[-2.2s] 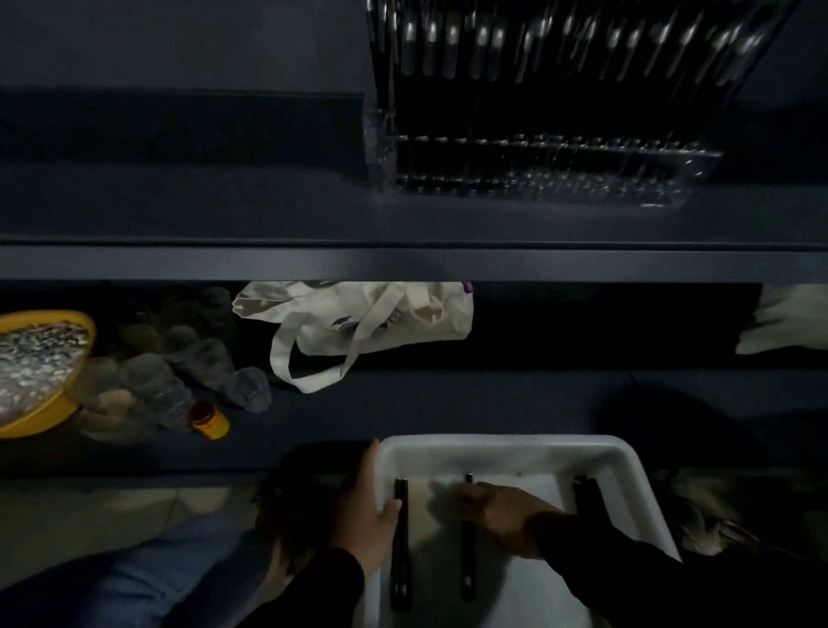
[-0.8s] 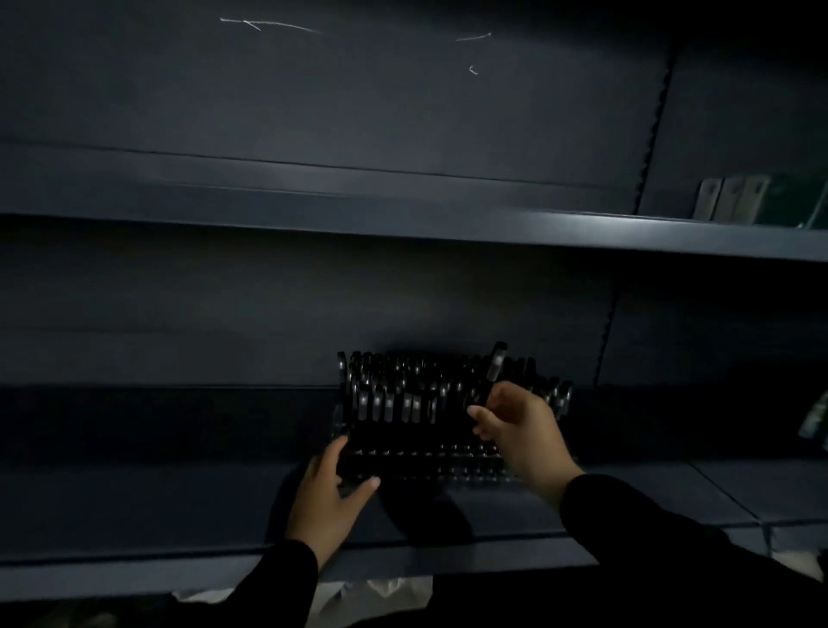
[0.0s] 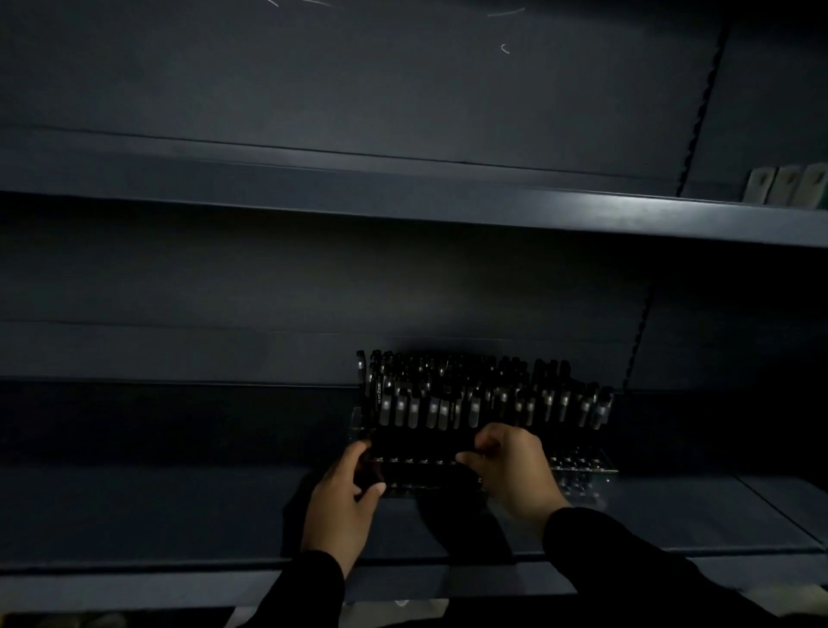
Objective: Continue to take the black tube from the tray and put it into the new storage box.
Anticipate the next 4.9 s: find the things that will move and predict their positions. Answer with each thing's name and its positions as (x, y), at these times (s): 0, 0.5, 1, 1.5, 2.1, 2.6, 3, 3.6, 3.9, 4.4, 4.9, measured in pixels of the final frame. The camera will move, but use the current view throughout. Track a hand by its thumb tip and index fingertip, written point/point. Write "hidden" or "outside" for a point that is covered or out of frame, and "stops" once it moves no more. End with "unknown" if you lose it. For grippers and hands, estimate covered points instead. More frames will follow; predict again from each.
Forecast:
black pen with silver clip: outside outside outside outside outside outside (526, 626) (525, 406) (517, 397) (496, 429) (492, 428)
left hand: (379, 477)/(366, 433) (385, 532)/(359, 479) outside outside outside outside outside/(364, 612) (396, 473)/(375, 439) stops
right hand: (459, 453)/(478, 458) (482, 541)/(491, 536) outside outside outside outside outside (508, 421)/(503, 424) (504, 408)/(498, 415) (483, 443)/(496, 459) (491, 446)/(491, 450)

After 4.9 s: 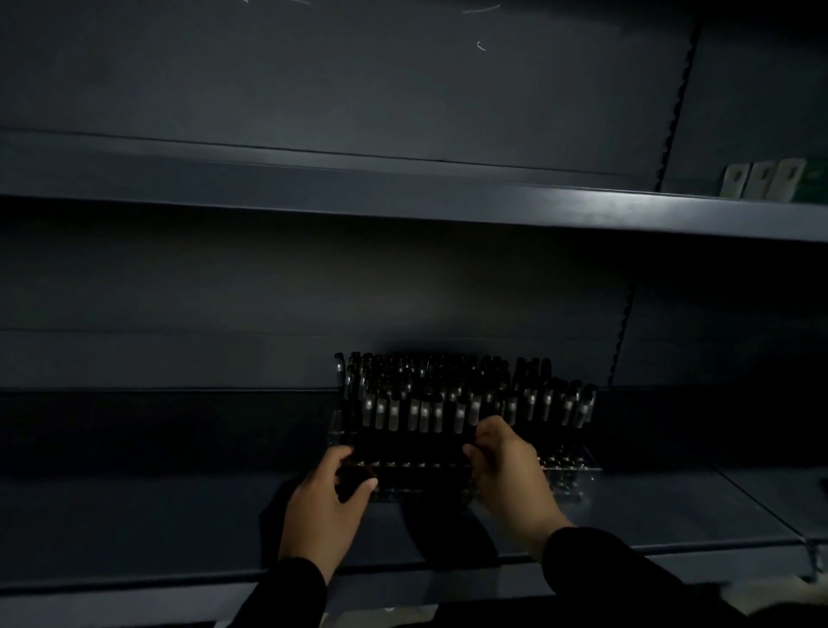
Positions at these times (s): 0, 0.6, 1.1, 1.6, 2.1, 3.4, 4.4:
black pen with silver clip: outside outside outside outside outside (498, 408) (482, 421)
left hand: (371, 476)/(353, 444) (374, 481)/(350, 440) outside outside outside (377, 494)/(364, 443) (375, 522)/(354, 467)
right hand: (471, 447)/(471, 452) (478, 491)/(474, 483) outside outside outside (489, 430)/(502, 439) outside

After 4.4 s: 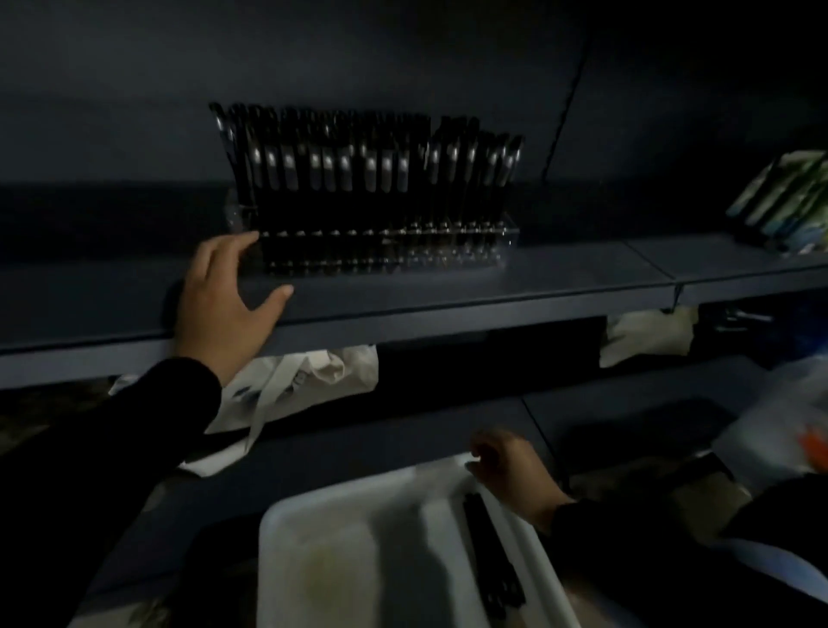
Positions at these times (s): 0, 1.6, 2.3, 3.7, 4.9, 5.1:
black pen with silver clip: hidden (425, 572) (466, 152) hidden hidden hidden
black pen with silver clip: hidden (408, 560) hidden (401, 559) (418, 448) (450, 296)
left hand: (286, 285)/(255, 234) (290, 544)/(247, 489) (301, 243)/(259, 196) (306, 456)/(294, 403) (283, 457)/(246, 414) (273, 345)/(208, 291)
right hand: (473, 464)/(468, 459) (419, 548)/(415, 531) (440, 180)/(459, 195) (431, 397)/(428, 391) (421, 447)/(419, 452) (446, 328)/(449, 318)

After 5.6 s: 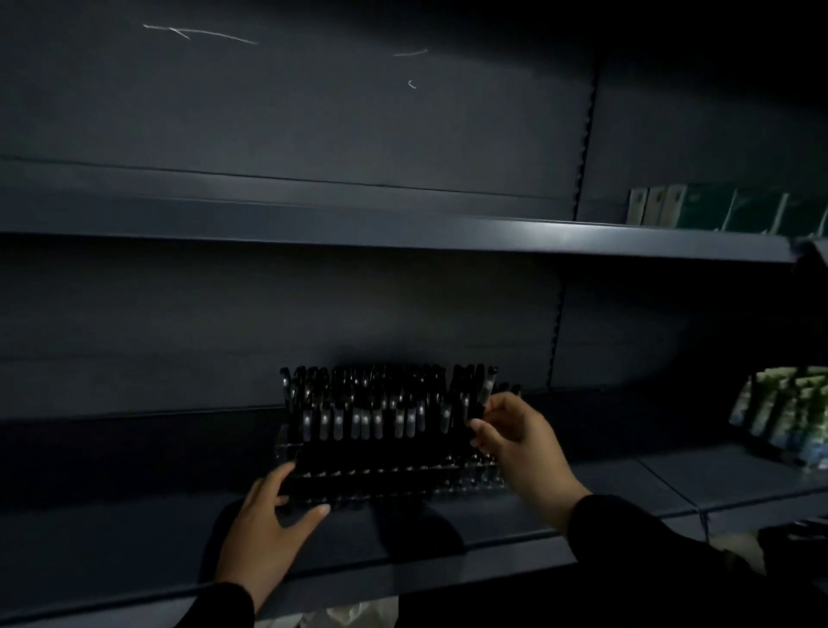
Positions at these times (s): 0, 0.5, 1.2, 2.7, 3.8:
black pen with silver clip: (485, 405) (457, 430) hidden hidden hidden
black pen with silver clip: outside outside outside (508, 493) (484, 390)
left hand: (326, 500)/(298, 455) (324, 491)/(293, 447) outside (294, 552)/(259, 510) (320, 493)/(296, 455)
right hand: (472, 422)/(481, 422) (456, 446)/(456, 444) outside (489, 485)/(499, 490) (473, 409)/(483, 426)

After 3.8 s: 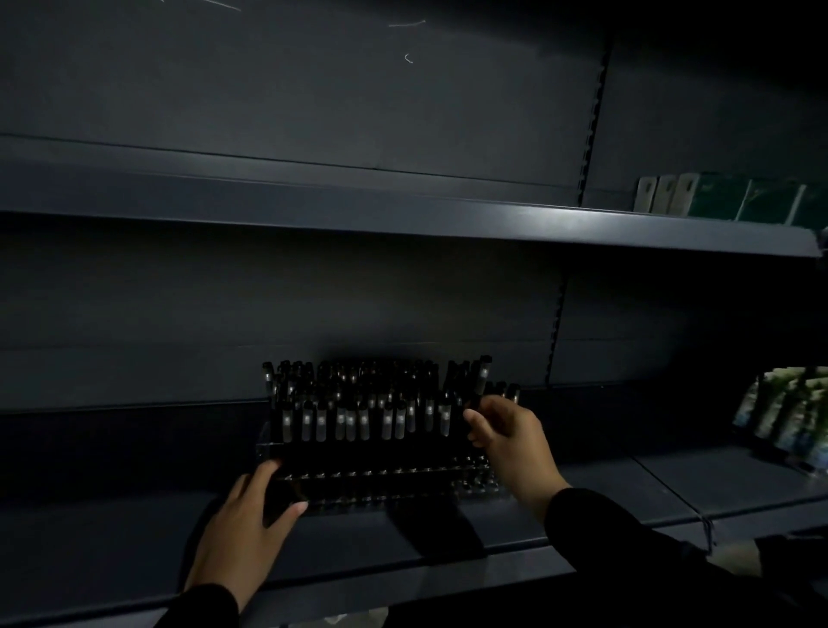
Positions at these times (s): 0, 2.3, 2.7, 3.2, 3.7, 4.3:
black pen with silver clip: hidden outside (468, 613) (514, 395) (500, 397) (476, 435)
left hand: (303, 496)/(279, 454) outside outside (300, 514)/(269, 470) (298, 495)/(275, 453) (298, 493)/(274, 452)
right hand: (467, 410)/(478, 427) outside outside (504, 403)/(508, 408) (491, 409)/(496, 411) (471, 435)/(471, 434)

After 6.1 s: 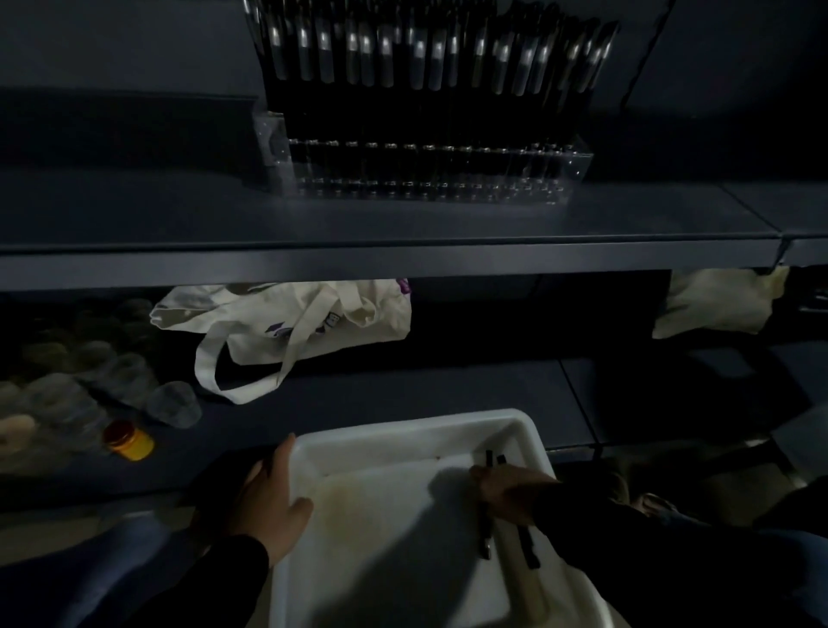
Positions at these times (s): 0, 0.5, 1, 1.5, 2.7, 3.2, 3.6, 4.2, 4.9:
black pen with silver clip: (486, 505) (447, 489) (523, 215) outside hidden hidden hidden hidden hidden
black pen with silver clip: hidden hidden hidden hidden hidden (516, 519) (516, 519) (486, 511) (500, 337)
left hand: (304, 492)/(283, 425) (305, 477)/(278, 418) (263, 267)/(231, 215) (315, 186)/(285, 130) (313, 327)/(300, 285) (308, 474)/(282, 419) (302, 484)/(287, 425) (302, 484)/(288, 426) (301, 365)/(276, 323)
right hand: (470, 491)/(462, 492) (457, 481)/(451, 479) (519, 235)/(533, 230) outside (548, 310)/(539, 297) (504, 492)/(483, 481) (486, 509)/(477, 483) (474, 506)/(470, 496) (504, 344)/(511, 339)

